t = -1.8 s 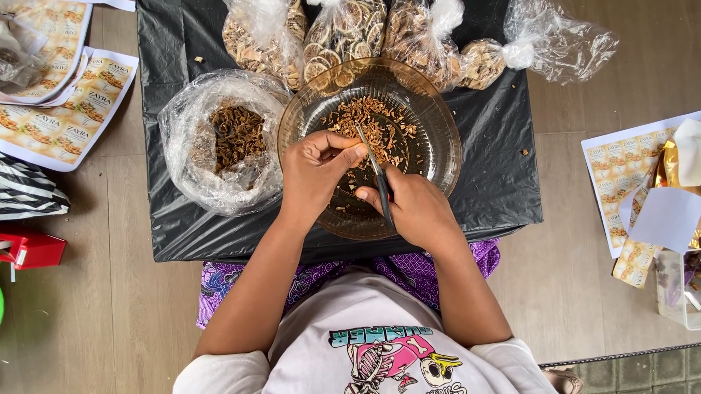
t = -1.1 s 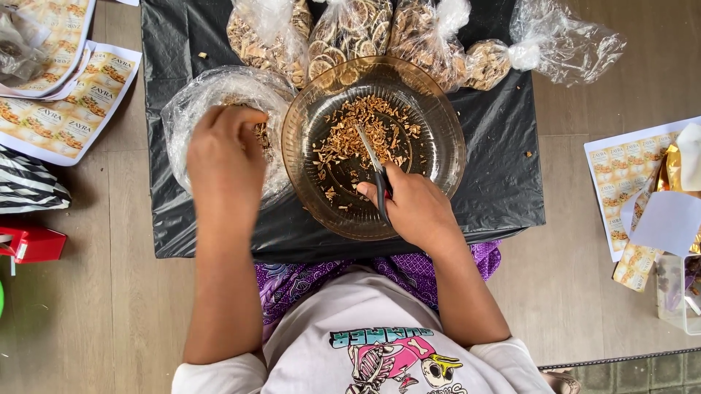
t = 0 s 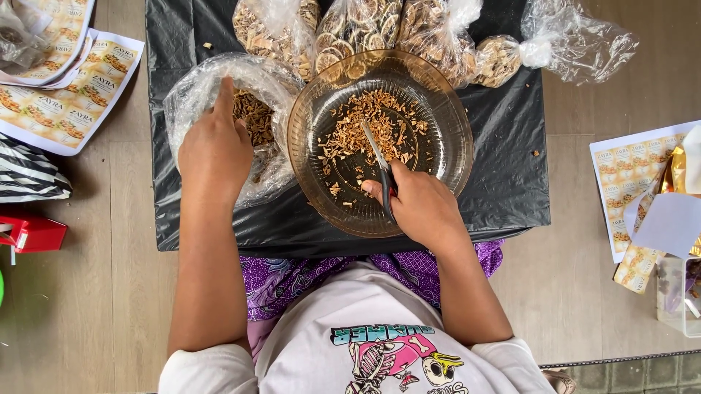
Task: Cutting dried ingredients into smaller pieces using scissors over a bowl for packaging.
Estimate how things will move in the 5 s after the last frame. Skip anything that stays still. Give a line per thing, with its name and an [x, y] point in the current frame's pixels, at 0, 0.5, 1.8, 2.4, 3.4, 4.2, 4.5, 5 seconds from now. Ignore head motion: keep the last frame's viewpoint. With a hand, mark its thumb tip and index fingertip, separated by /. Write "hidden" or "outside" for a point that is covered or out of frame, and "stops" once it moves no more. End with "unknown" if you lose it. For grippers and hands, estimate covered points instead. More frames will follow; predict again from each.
left hand: [232, 128]/[225, 83] [228, 126]/[230, 81] [367, 136]/[378, 132] [364, 135]/[341, 96] [254, 151]/[249, 117] [221, 125]/[236, 103] [237, 142]/[244, 134] [245, 134]/[245, 125]
right hand: [369, 184]/[391, 181] [364, 184]/[391, 175] [366, 190]/[387, 195] [361, 188]/[387, 180] stops

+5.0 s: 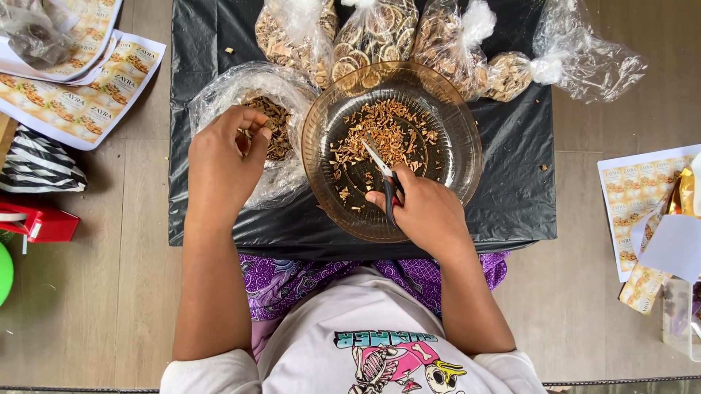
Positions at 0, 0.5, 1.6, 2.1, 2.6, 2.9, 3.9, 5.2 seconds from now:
small dried brown slice: [261, 128] [272, 122] [384, 165] [382, 166] [380, 168] [379, 166] [380, 161] [377, 158]
left hand: [262, 137]/[263, 127] [265, 125]/[270, 120] [380, 161]/[378, 155] [380, 160]/[378, 156] [379, 161]/[375, 158] [376, 160]/[372, 157] [377, 156]/[375, 153] [374, 155]/[370, 151]
right hand: [372, 195]/[394, 190] [373, 195]/[394, 190] [383, 201]/[394, 200] [379, 206]/[392, 203] [375, 207]/[389, 201] [377, 210]/[391, 203] [382, 203]/[397, 205] [379, 206]/[395, 207]

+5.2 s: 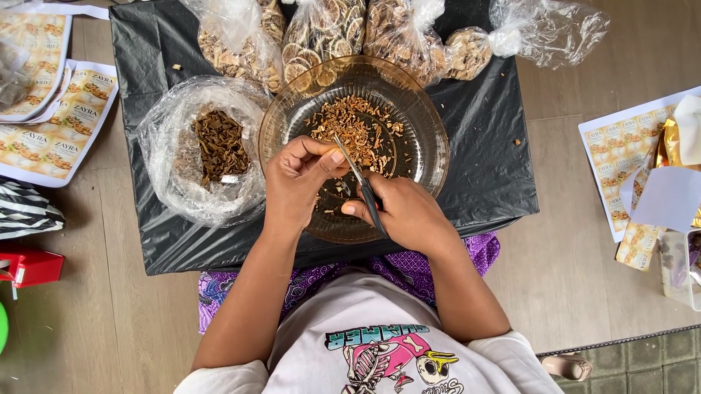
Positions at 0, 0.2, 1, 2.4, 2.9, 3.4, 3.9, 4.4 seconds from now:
black-handled scissors: [364, 184] [364, 184] [368, 170] [363, 172] stops
left hand: [338, 154]/[334, 151] [337, 153]/[334, 151] [300, 154]/[306, 141] [221, 149]/[220, 131] [253, 168]/[240, 138] [198, 151]/[213, 133] [230, 160]/[230, 143] [225, 149]/[222, 143]
right hand: [350, 205]/[368, 204] [352, 202]/[367, 204] [347, 188]/[362, 189] [345, 192]/[362, 192] stops

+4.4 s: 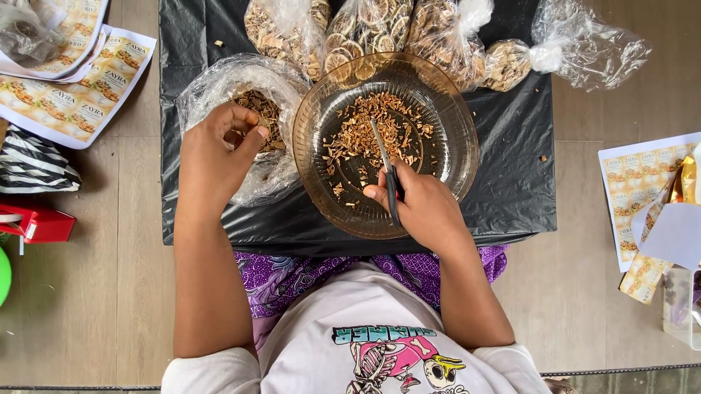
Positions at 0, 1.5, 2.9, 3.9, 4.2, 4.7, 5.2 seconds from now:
small dried brown slice: [263, 124] [354, 134] [376, 151] stops
left hand: [259, 132]/[256, 125] [350, 134]/[350, 119] [369, 150]/[364, 142] [368, 148]/[365, 141] [370, 152]/[368, 145] [367, 146]/[365, 141] [373, 155]/[367, 139]
right hand: [371, 189]/[386, 189] [370, 195]/[384, 186] [372, 196]/[384, 184] [372, 202]/[389, 174] [370, 202]/[387, 174] [371, 203]/[387, 187] [378, 192]/[391, 192]

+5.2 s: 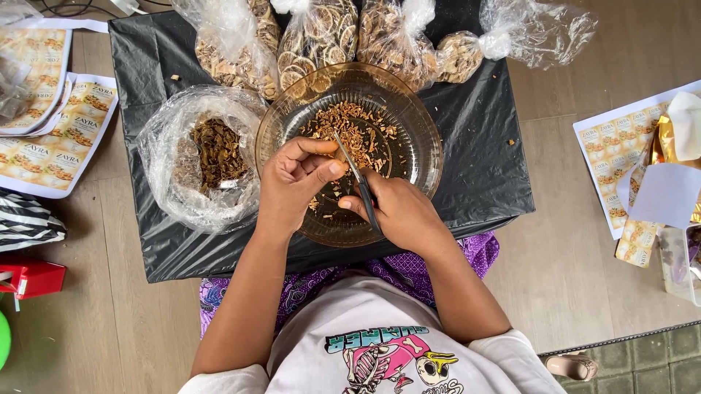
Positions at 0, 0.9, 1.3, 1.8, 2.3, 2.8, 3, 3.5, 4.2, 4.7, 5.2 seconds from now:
right hand: [349, 201]/[364, 198] [349, 200]/[364, 197] [346, 203]/[362, 196] [344, 208]/[361, 196] [348, 204]/[361, 192] stops

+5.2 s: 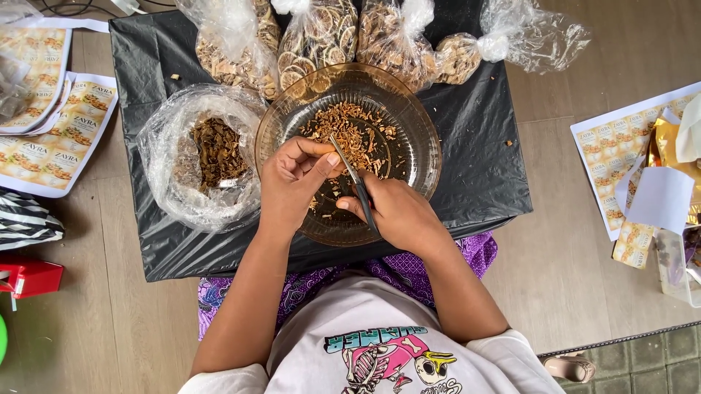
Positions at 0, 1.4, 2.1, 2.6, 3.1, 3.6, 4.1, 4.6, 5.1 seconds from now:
left hand: [335, 158]/[331, 151] [331, 153]/[329, 150] [333, 153]/[329, 146] [337, 160]/[333, 154] [335, 156]/[329, 148] [337, 159]/[321, 156] [337, 161]/[311, 170] [333, 163]/[302, 183] [331, 155]/[321, 152]
right hand: [345, 204]/[358, 190] [340, 211]/[358, 192] [345, 200]/[359, 195] [343, 203]/[359, 188] [339, 210]/[358, 186] [340, 213]/[358, 193] [344, 208]/[359, 195] [342, 214]/[359, 207] [339, 207]/[359, 196]

